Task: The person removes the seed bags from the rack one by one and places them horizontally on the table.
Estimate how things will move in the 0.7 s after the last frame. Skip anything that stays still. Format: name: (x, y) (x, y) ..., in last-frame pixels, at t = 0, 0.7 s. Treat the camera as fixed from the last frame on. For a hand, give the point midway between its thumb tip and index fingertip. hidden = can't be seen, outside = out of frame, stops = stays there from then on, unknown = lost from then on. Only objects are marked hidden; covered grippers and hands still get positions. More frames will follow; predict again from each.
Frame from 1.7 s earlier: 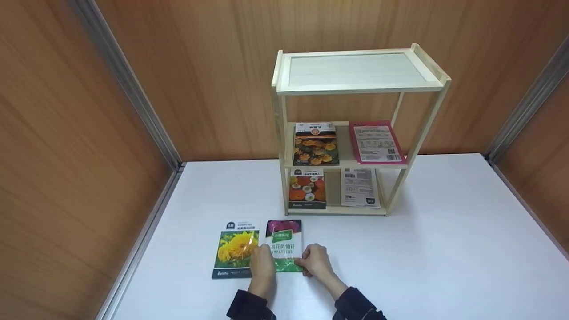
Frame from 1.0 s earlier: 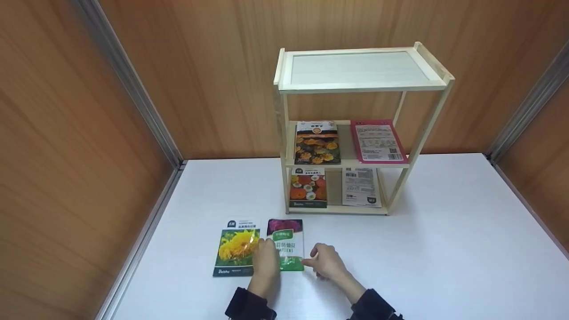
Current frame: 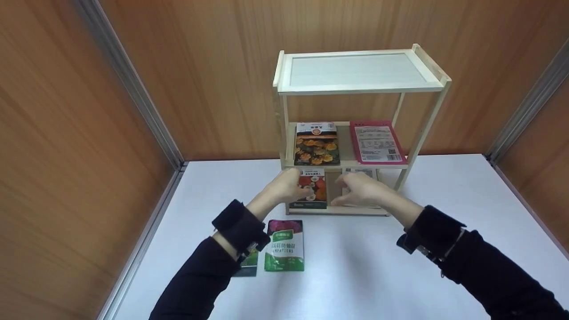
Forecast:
left hand: (305, 186) (304, 141)
right hand: (330, 194) (333, 138)

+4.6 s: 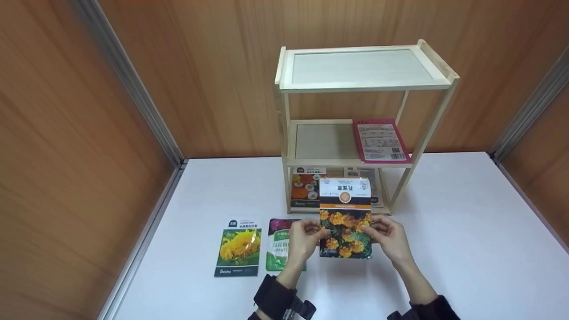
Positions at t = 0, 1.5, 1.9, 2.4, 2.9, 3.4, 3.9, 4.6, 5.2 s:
orange marigold seed packet: (345, 218) (343, 224) (339, 223) (344, 226) (343, 236) (340, 231) (329, 223) (326, 227) (335, 246)
left hand: (322, 229) (319, 244) (328, 250) (325, 249) (313, 253) (311, 242) (326, 240) (321, 243) (320, 258)
right hand: (360, 224) (354, 234) (348, 234) (356, 232) (374, 232) (372, 236) (357, 237) (351, 241) (365, 250)

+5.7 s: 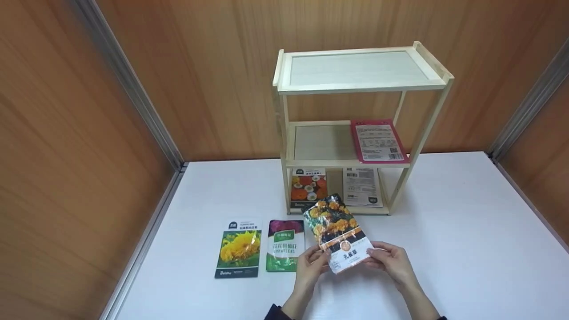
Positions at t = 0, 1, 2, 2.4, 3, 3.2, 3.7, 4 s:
orange marigold seed packet: (338, 233) (335, 240) (333, 248) stops
left hand: (322, 248) (313, 261) (313, 270) (314, 271) (319, 264) (324, 255) (341, 205) (350, 170)
right hand: (365, 248) (353, 266) (351, 275) (352, 274) (360, 267) (362, 254) (375, 191) (382, 156)

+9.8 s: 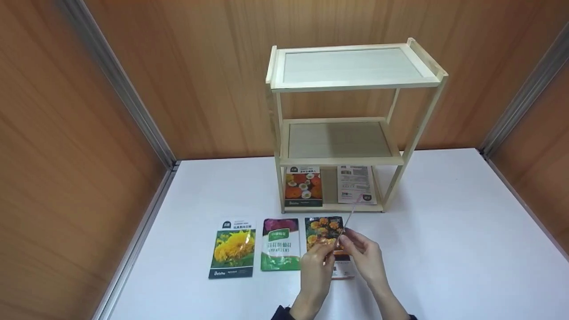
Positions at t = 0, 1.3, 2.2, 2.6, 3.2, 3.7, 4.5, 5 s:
pink aster seed packet: (346, 226) (351, 236) (351, 236) (360, 238) (377, 246) stops
left hand: (330, 250) (317, 228) (323, 242) (334, 247) (354, 256) (358, 253) (356, 255) (353, 253)
right hand: (341, 233) (351, 245) (362, 236) (374, 236) (390, 244) (393, 243) (392, 247) (391, 242)

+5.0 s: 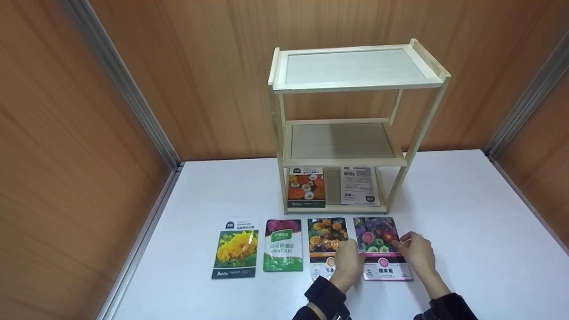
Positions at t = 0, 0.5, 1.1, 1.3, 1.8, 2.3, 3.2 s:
red and white poppy seed packet: (306, 188) (306, 188) (306, 188) (306, 188) (306, 187) (307, 188) (319, 198)
left hand: (356, 254) (337, 241) (314, 209) (308, 202) (302, 196) (298, 195) (304, 202)
right hand: (394, 244) (372, 233) (338, 209) (329, 200) (323, 195) (321, 197) (331, 202)

